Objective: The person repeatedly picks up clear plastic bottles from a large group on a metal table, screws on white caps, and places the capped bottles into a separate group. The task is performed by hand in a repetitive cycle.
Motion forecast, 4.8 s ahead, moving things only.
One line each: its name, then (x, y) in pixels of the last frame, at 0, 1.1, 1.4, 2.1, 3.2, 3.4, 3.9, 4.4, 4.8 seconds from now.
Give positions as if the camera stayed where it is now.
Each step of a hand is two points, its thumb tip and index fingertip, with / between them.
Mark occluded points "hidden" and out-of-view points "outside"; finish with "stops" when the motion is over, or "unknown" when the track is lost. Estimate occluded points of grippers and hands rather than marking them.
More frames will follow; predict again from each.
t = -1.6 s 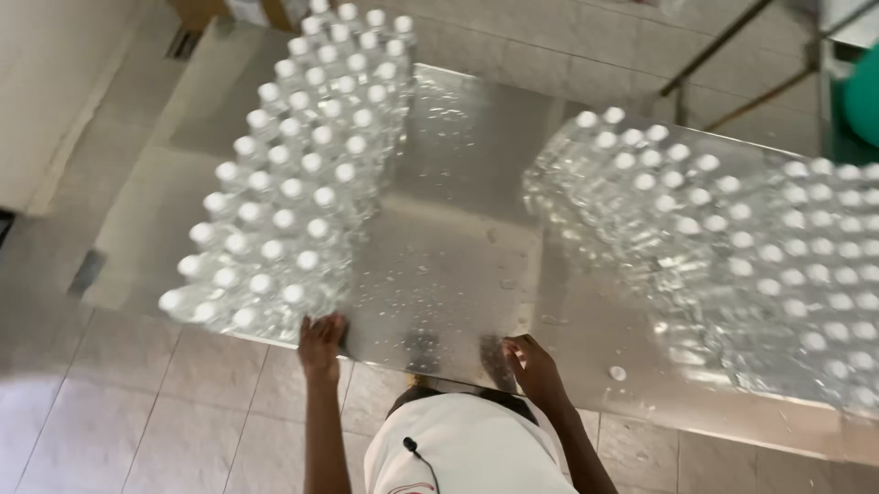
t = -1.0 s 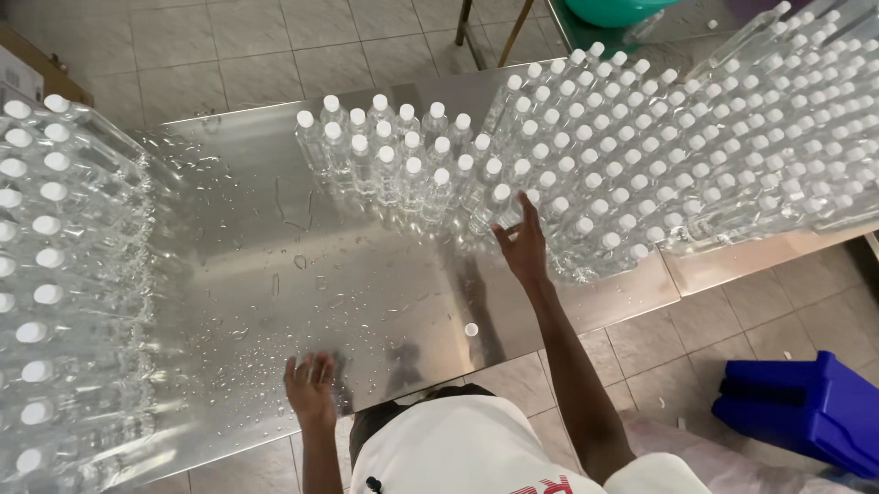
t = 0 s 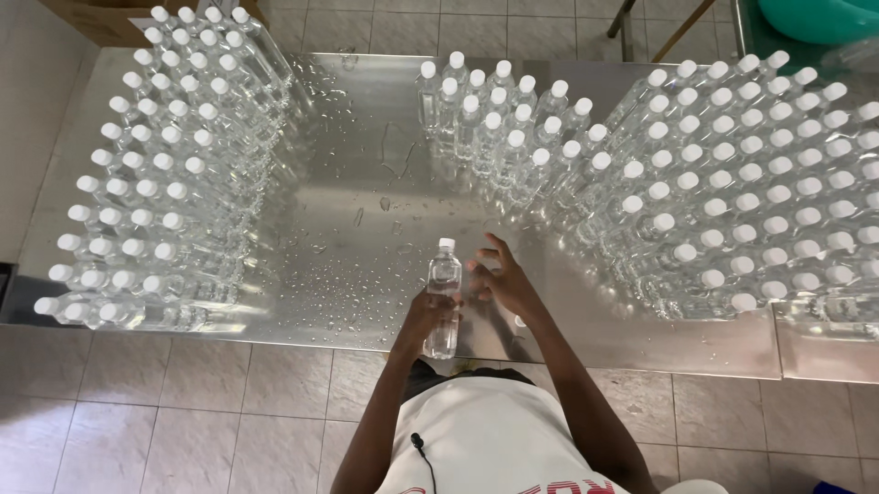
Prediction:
clear plastic bottle with white cap: (442, 299) (357, 306) (335, 305) (307, 293) (317, 319) (302, 354) (304, 325) (200, 334) (175, 327)
left hand: (461, 307)/(456, 290) (374, 350)/(376, 296) (334, 341)/(321, 292) (312, 329)/(301, 281) (321, 358)/(319, 322) (310, 392)/(331, 336) (312, 340)/(303, 306) (243, 320)/(190, 322) (130, 346)/(119, 346)
right hand: (470, 270)/(488, 242) (362, 301)/(349, 285) (342, 286)/(342, 280) (305, 273)/(300, 257) (329, 279)/(364, 293) (321, 332)/(343, 313) (323, 301)/(357, 303) (200, 340)/(206, 321) (195, 344)/(187, 304)

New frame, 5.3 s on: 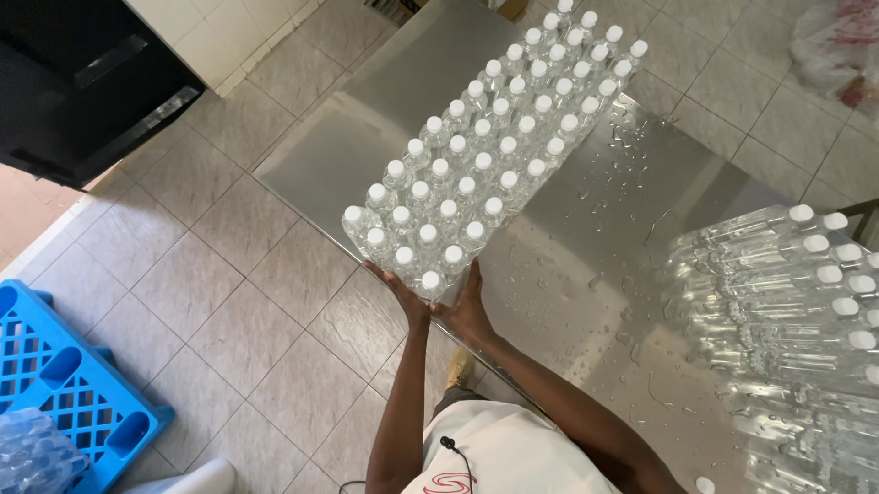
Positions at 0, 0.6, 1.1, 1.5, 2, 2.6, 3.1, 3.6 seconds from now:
left hand: (379, 274)/(363, 264) (387, 279)/(367, 266) (387, 283)/(358, 269) (384, 291)/(345, 279) (408, 287)/(356, 279) (439, 280)/(374, 272) (382, 307)/(390, 292) (414, 300)/(397, 287)
right hand: (428, 314)/(479, 262) (557, 202)/(576, 201) (537, 195)/(559, 171) (510, 190)/(539, 170) (523, 192)/(546, 169) (582, 153)/(581, 147) (671, 52)/(644, 48) (660, 55)/(626, 52)

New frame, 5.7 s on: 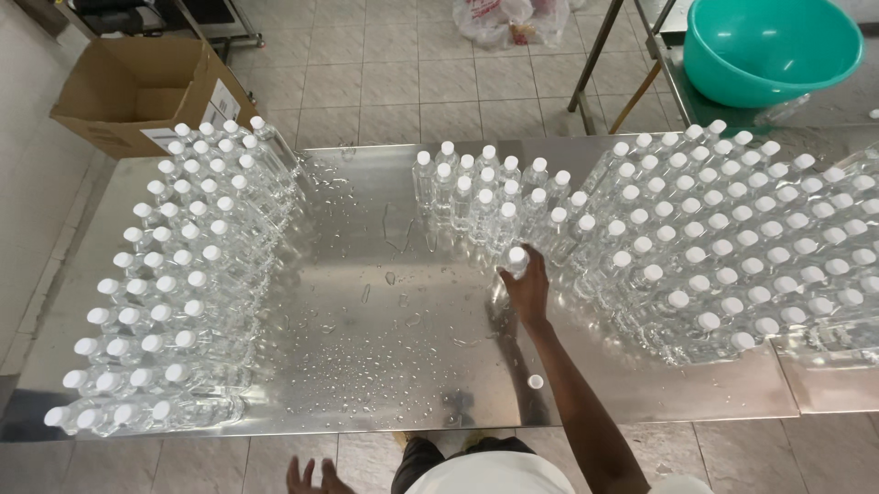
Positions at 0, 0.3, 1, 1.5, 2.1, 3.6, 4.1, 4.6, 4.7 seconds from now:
clear plastic bottle with white cap: (508, 280) (443, 333) (397, 353) (404, 356) (366, 342) (403, 384) (417, 414) (412, 403) (423, 400)
left hand: (332, 459)/(285, 460) (416, 368)/(402, 337) (402, 351)/(397, 348) (407, 356)/(403, 348) (372, 372)/(354, 335) (407, 423)/(383, 379) (395, 465)/(418, 420) (406, 446)/(398, 394) (418, 438)/(400, 387)
right hand: (499, 273)/(526, 246) (449, 327)/(457, 281) (495, 352)/(499, 332) (507, 359)/(505, 342) (479, 376)/(479, 357) (413, 369)/(406, 365) (424, 409)/(439, 393) (433, 373)/(452, 392) (452, 395)/(440, 383)

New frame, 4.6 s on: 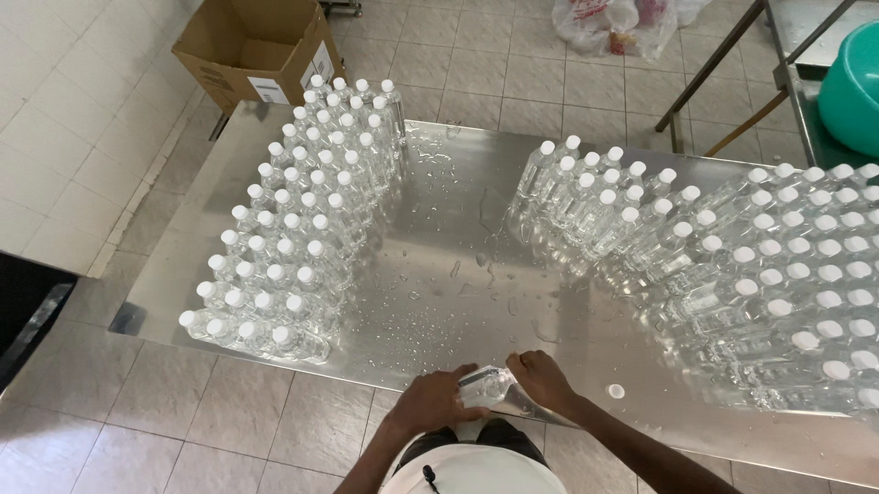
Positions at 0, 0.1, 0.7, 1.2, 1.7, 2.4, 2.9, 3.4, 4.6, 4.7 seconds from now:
clear plastic bottle with white cap: (481, 386) (488, 385) (496, 392) (503, 355) (479, 249) (414, 127) (410, 116) stops
clear plastic bottle with white cap: (533, 173) (533, 173) (533, 173) (533, 173) (533, 173) (533, 173) (533, 173) (533, 173) (516, 320) (511, 323)
left hand: (490, 423)/(481, 373) (494, 419)/(481, 366) (518, 417)/(523, 388) (519, 382)/(501, 335) (443, 327)/(421, 299) (394, 375)/(390, 357) (408, 374)/(410, 354) (410, 358)/(419, 354) (543, 320)/(535, 309) (539, 319)/(531, 310)
right hand: (511, 361)/(528, 383) (521, 386)/(513, 372) (540, 361)/(557, 379) (534, 342)/(528, 345) (474, 234)/(481, 226) (394, 94)/(405, 92) (390, 86)/(396, 80) (487, 158)/(487, 151) (561, 283)/(555, 263) (577, 297)/(570, 280)

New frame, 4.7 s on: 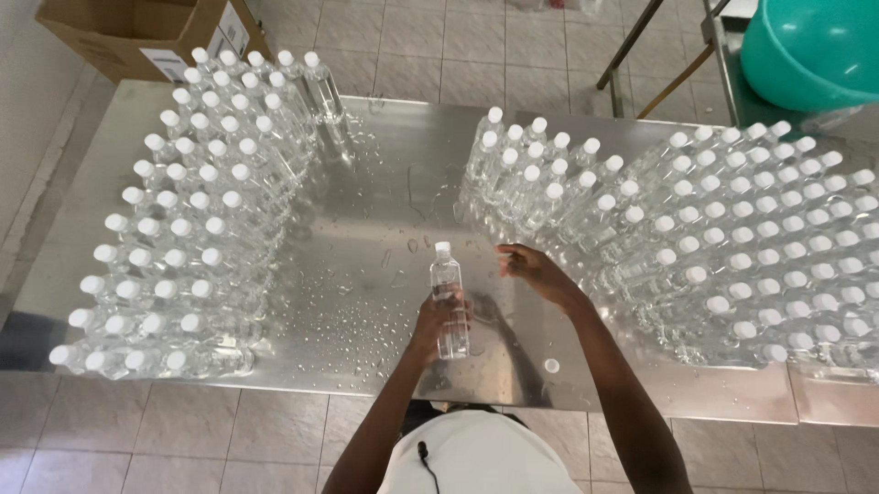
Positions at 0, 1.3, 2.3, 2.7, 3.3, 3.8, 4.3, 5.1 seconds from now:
clear plastic bottle with white cap: (449, 302) (429, 273) (415, 346) (402, 354) (380, 357) (413, 337) (386, 356) (353, 182)
left hand: (467, 302)/(462, 291) (471, 301)/(434, 268) (425, 385)/(410, 335) (391, 404)/(404, 361) (373, 385)/(399, 355) (395, 369)/(395, 333) (374, 384)/(405, 359) (358, 268)/(325, 234)
right hand: (503, 276)/(498, 258) (551, 332)/(540, 322) (429, 327)/(417, 327) (422, 370)/(431, 335) (402, 351)/(413, 324) (443, 338)/(435, 323) (414, 333)/(426, 329) (329, 166)/(347, 157)

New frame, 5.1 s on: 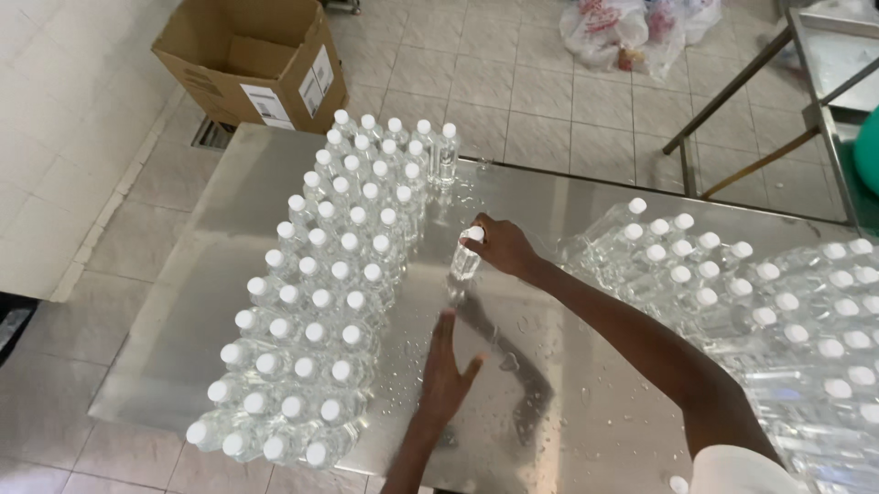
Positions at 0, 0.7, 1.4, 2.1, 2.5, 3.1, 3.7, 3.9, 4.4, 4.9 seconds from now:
clear plastic bottle with white cap: (467, 257) (437, 177) stops
clear plastic bottle with white cap: (787, 396) (787, 396) (787, 396) (774, 398) (737, 386) (612, 471) (463, 415) (466, 413) (467, 393) (475, 389)
left hand: (485, 360)/(450, 318) (459, 445)/(463, 429) (426, 312)/(446, 328) outside/(572, 465) outside/(523, 474) outside/(590, 418) (485, 405)/(474, 398) (491, 400)/(483, 408) (495, 388)/(481, 377) (509, 421)/(475, 366)
right hand: (459, 246)/(473, 236) (437, 173)/(447, 142) outside (779, 392)/(800, 382) (751, 379)/(763, 370) (631, 479)/(619, 451) (612, 449)/(593, 421) (622, 458)/(607, 436) (594, 464)/(583, 441) (559, 445)/(551, 409)

